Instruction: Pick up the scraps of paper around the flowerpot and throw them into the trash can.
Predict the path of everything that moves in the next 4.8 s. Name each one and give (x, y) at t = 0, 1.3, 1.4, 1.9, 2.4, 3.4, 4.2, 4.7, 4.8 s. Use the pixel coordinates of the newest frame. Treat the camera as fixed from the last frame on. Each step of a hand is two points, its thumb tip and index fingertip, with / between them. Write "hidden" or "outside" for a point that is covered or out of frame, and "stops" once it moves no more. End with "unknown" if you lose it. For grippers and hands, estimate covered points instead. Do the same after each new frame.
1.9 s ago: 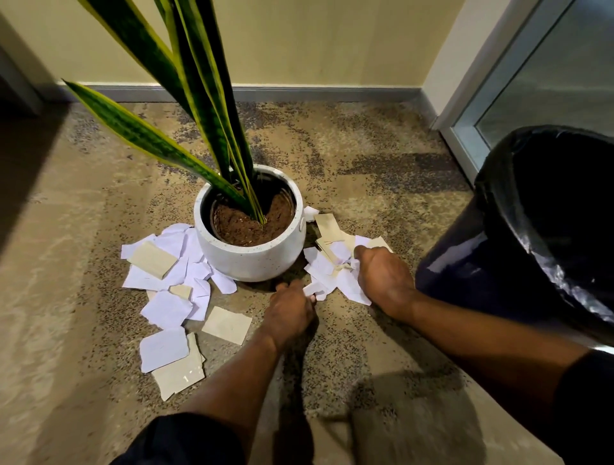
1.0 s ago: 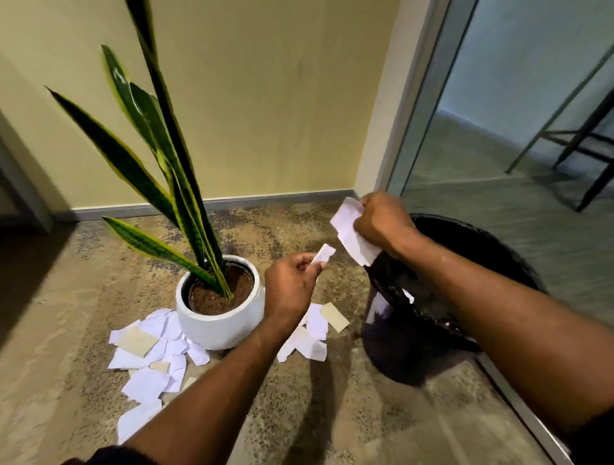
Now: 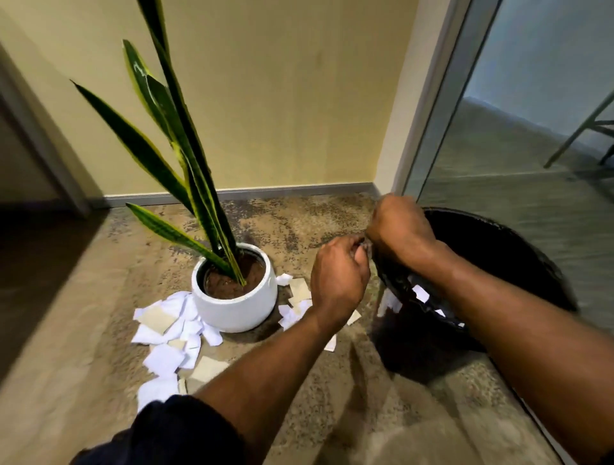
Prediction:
square white paper scrap: (157, 391) (163, 388) (164, 388) (156, 387) (228, 352) hidden hidden hidden hidden
rectangular beige paper scrap: (209, 370) (206, 369) (205, 369) (209, 371) (258, 330) hidden hidden hidden hidden
left hand: (359, 246)/(367, 240) (168, 393)/(132, 390) (168, 393)/(135, 390) (162, 390)/(146, 392) (228, 335)/(222, 347) (429, 251)/(424, 249) (195, 325)/(203, 314) (174, 418)/(161, 383) (173, 417)/(161, 384)
right hand: (373, 226)/(379, 230) (207, 379)/(219, 356) (207, 380)/(221, 357) (220, 372)/(223, 364) (272, 325)/(267, 325) (448, 246)/(450, 244) (223, 351)/(225, 355) (198, 394)/(202, 399) (188, 399)/(195, 399)

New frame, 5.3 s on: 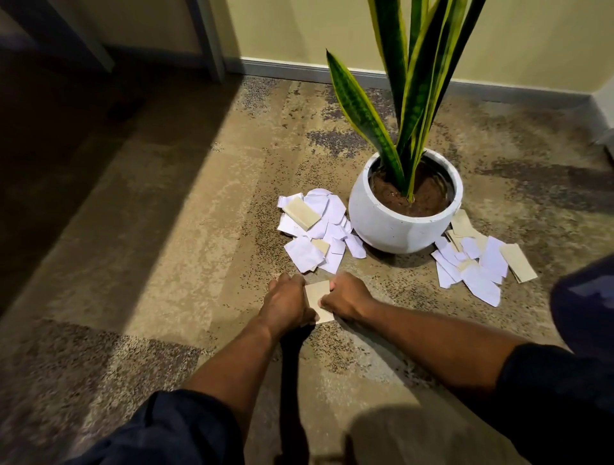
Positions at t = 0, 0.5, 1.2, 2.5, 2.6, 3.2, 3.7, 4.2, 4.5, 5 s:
large torn beige paper scrap: (319, 301) (344, 285) outside hidden hidden hidden hidden hidden hidden hidden
notched white paper scrap: (446, 268) (446, 268) (446, 268) (446, 268) (446, 268) (446, 268) (446, 268) (458, 265) (457, 267) (449, 282)
torn white paper scrap: hidden hidden hidden hidden hidden hidden hidden (476, 245) (467, 265) (466, 265)
left hand: (318, 314)/(305, 284) (337, 297)/(332, 287) outside (558, 202)/(547, 188) (526, 207)/(513, 193) (526, 201)/(512, 196) (480, 255)/(476, 244) (464, 288)/(452, 241) (459, 268)/(454, 251) (443, 273)/(443, 265)
right hand: (322, 303)/(326, 301) (350, 290)/(348, 281) outside (564, 192)/(583, 193) (550, 205)/(549, 206) (550, 234)/(548, 232) (477, 280)/(480, 258) (462, 283)/(460, 240) (473, 271)/(466, 250) (471, 265)/(462, 251)

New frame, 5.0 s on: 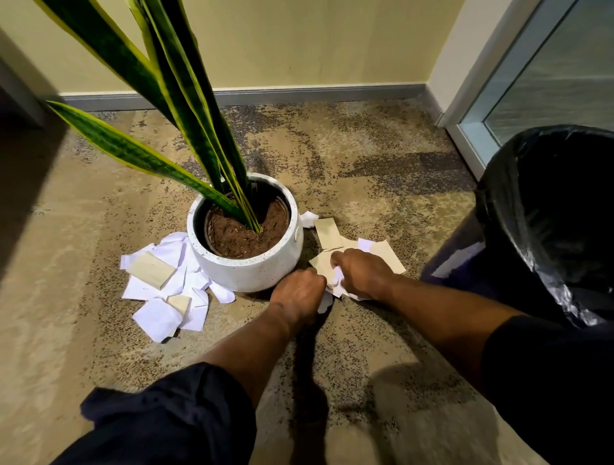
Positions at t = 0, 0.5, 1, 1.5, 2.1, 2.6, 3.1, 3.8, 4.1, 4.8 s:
notched white paper scrap: (324, 301) (357, 279) (412, 241) (532, 160) (585, 269) hidden hidden hidden hidden hidden
torn white paper scrap: (339, 278) (347, 272) (359, 262) outside hidden hidden hidden hidden hidden hidden
pointed white paper scrap: (353, 312) (353, 312) (353, 312) (353, 312) (353, 312) (353, 312) (353, 312) (341, 301) (344, 299) (338, 281)
bunch of white and beige scraps: (384, 256) (384, 256) (384, 256) (384, 256) (384, 256) (384, 256) (377, 253) (368, 249) (366, 252) (369, 244)
left hand: (315, 296)/(316, 285) (324, 275)/(324, 276) (344, 257)/(339, 257) (510, 159)/(493, 178) outside/(605, 207) (457, 166)/(459, 137) (348, 269)/(345, 245) (341, 317)/(332, 259) (342, 307)/(332, 262) (325, 280)/(327, 270)
right hand: (342, 277)/(334, 264) (345, 272)/(340, 265) (361, 234)/(364, 237) outside outside (519, 81)/(513, 92) (377, 247)/(378, 252) (345, 259)/(372, 241) (354, 261)/(370, 242) (378, 247)/(376, 241)

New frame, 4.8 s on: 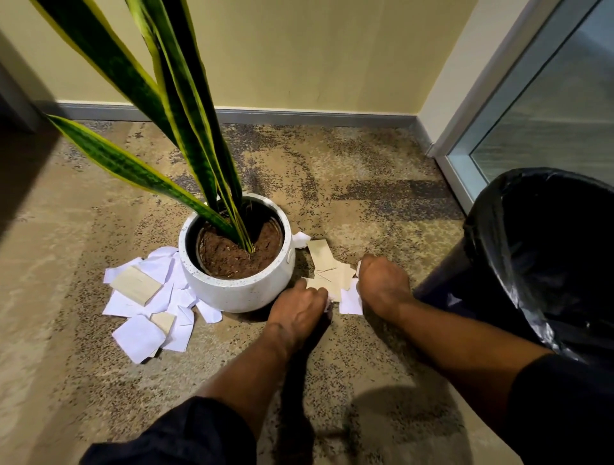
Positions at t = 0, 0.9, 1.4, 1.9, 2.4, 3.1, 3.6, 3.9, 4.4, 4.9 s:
pointed white paper scrap: (328, 305) (374, 216) outside hidden hidden hidden hidden hidden hidden hidden
bunch of white and beige scraps: (360, 268) (407, 192) outside hidden hidden hidden hidden hidden hidden hidden
left hand: (315, 303)/(318, 292) (362, 218)/(368, 223) (596, 198)/(568, 221) (577, 217)/(560, 215) (361, 226)/(357, 215) (295, 315)/(299, 284) (297, 313)/(296, 295) (293, 309)/(296, 303) (298, 318)/(298, 310) (310, 321)/(309, 321)
right hand: (368, 272)/(367, 265) (422, 170)/(426, 180) outside outside (382, 208)/(383, 215) (348, 295)/(356, 287) (341, 297)/(358, 290) (348, 297)/(359, 294) (346, 299)/(358, 295) (350, 287)/(358, 288)

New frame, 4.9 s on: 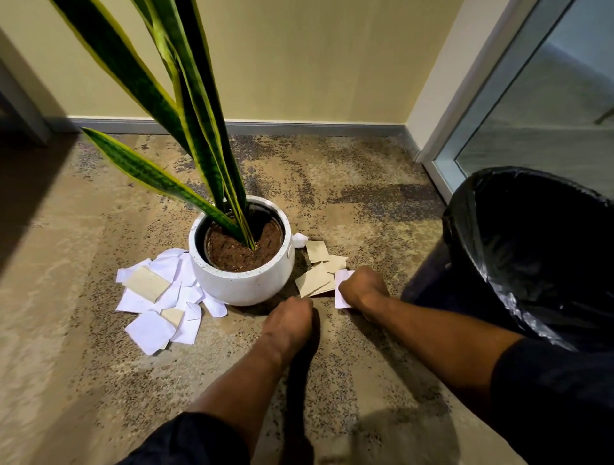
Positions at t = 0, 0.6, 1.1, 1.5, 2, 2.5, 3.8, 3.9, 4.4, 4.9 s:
tiny white paper scrap: hidden (362, 232) outside hidden hidden hidden hidden hidden hidden hidden
rectangular white paper scrap: (343, 289) (386, 234) (613, 202) hidden hidden hidden hidden hidden hidden hidden
long beige paper scrap: (314, 281) (314, 281) (314, 281) (314, 281) (314, 281) (314, 281) (330, 288) (330, 288) (337, 299) (337, 239)
jagged beige paper scrap: (335, 264) (335, 264) (335, 264) (335, 264) (335, 264) (335, 268) (335, 268) (340, 266) (340, 251) (350, 192)
left hand: (309, 313)/(309, 314) (356, 227)/(359, 229) (539, 189)/(548, 183) (511, 199)/(521, 166) (345, 234)/(339, 201) (328, 283)/(327, 273) (332, 294)/(313, 271) (331, 294)/(314, 273) (329, 304)/(320, 290) (344, 248)/(332, 256)
right hand: (346, 280)/(354, 282) (401, 224)/(400, 231) outside (558, 169)/(567, 171) (375, 219)/(373, 225) (346, 266)/(349, 268) (335, 276)/(341, 265) (343, 273)/(344, 264) (347, 264)/(346, 266) (358, 210)/(361, 195)

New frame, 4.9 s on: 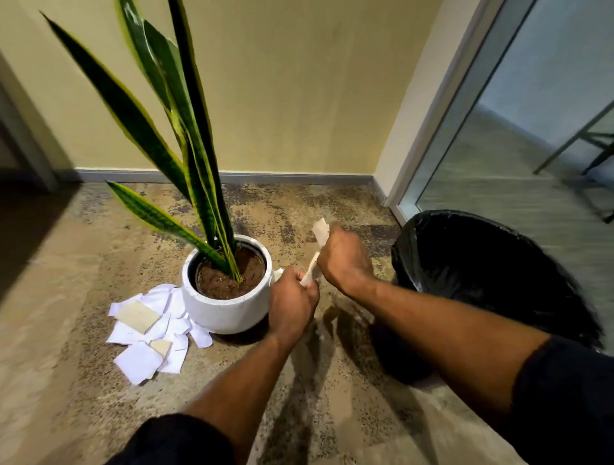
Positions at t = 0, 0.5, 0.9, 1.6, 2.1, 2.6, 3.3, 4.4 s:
long beige paper scrap: (310, 269) (423, 211) (447, 298) hidden hidden hidden hidden hidden
jagged beige paper scrap: (321, 231) (477, 212) hidden hidden hidden hidden hidden hidden
small rectangular beige scrap: (278, 275) (278, 275) (278, 275) (278, 275) (278, 275) (279, 274) (278, 279) (299, 280)
small crumpled white scrap: hidden hidden hidden hidden hidden (282, 268) hidden (304, 265)
left hand: (315, 277)/(305, 283) (408, 223)/(402, 214) (459, 259)/(450, 226) (315, 284)/(315, 275) (295, 318)/(286, 292) (294, 314)/(280, 287) (294, 315)/(283, 290) (295, 292)/(299, 296)
right hand: (325, 245)/(328, 233) (476, 197)/(471, 204) (490, 234)/(503, 245) (324, 263)/(324, 264) (302, 277)/(301, 280) (278, 280)/(283, 267) (282, 279)/(277, 277) (313, 269)/(313, 266)

